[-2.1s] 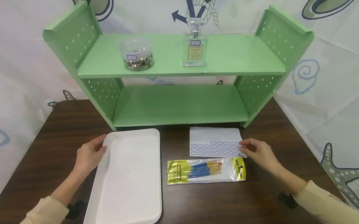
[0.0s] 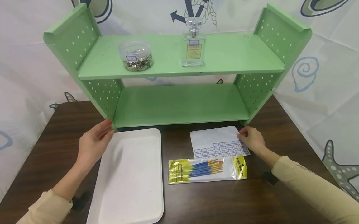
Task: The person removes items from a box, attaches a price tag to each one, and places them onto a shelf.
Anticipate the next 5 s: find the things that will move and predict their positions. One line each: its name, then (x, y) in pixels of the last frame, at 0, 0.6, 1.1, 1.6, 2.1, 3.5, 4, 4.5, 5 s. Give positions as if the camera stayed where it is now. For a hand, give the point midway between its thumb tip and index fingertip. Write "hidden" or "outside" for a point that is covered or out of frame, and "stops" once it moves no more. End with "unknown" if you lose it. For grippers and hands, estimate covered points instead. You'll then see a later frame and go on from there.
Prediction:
small blue-bordered price tag sticker: (197, 151) (197, 151) (197, 151) (197, 153) (193, 148) (189, 145) stops
left hand: (111, 127) (178, 136) (185, 135) (188, 137) (185, 132) (187, 144) (188, 146) stops

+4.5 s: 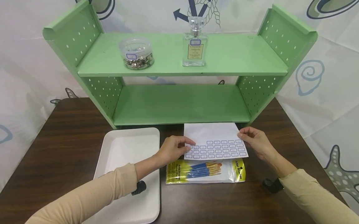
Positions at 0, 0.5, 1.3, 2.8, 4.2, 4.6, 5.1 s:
small blue-bordered price tag sticker: (189, 147) (191, 147) (192, 147) (201, 149) (201, 155) (200, 155) (200, 160)
left hand: (188, 147) (188, 147) (183, 144) (191, 152) (193, 158) (193, 158) (192, 161)
right hand: (234, 134) (235, 134) (237, 135) (202, 150) (197, 158) stops

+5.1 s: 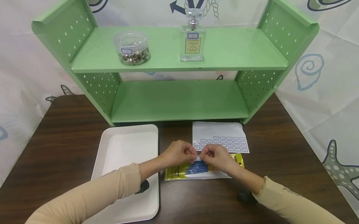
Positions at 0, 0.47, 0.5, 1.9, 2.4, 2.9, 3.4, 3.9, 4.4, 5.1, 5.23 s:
small blue-bordered price tag sticker: (199, 157) (198, 159) (198, 159) (197, 164) stops
left hand: (191, 158) (190, 162) (190, 162) (190, 164) (190, 164) (190, 164) (188, 164) (178, 147) (114, 101) (87, 93) (90, 93)
right hand: (196, 158) (196, 162) (196, 162) (196, 164) (196, 164) (195, 164) (195, 164) (197, 163) (203, 161) stops

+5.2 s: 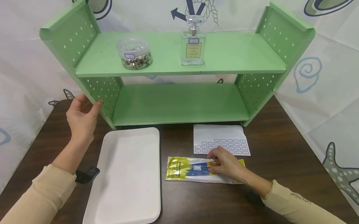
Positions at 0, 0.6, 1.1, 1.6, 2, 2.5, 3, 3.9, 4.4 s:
yellow and clear pack of paintbrushes: (206, 170) (205, 170) (205, 170) (205, 170) (206, 169) (206, 165) (203, 140) (180, 111) (178, 111)
small blue-bordered price tag sticker: (197, 167) (198, 167) (198, 168) (197, 168) (198, 167) (198, 164) (193, 137) (171, 110) (171, 109)
right hand: (204, 164) (204, 165) (205, 164) (204, 165) (205, 165) (205, 162) (201, 136) (178, 108) (175, 106)

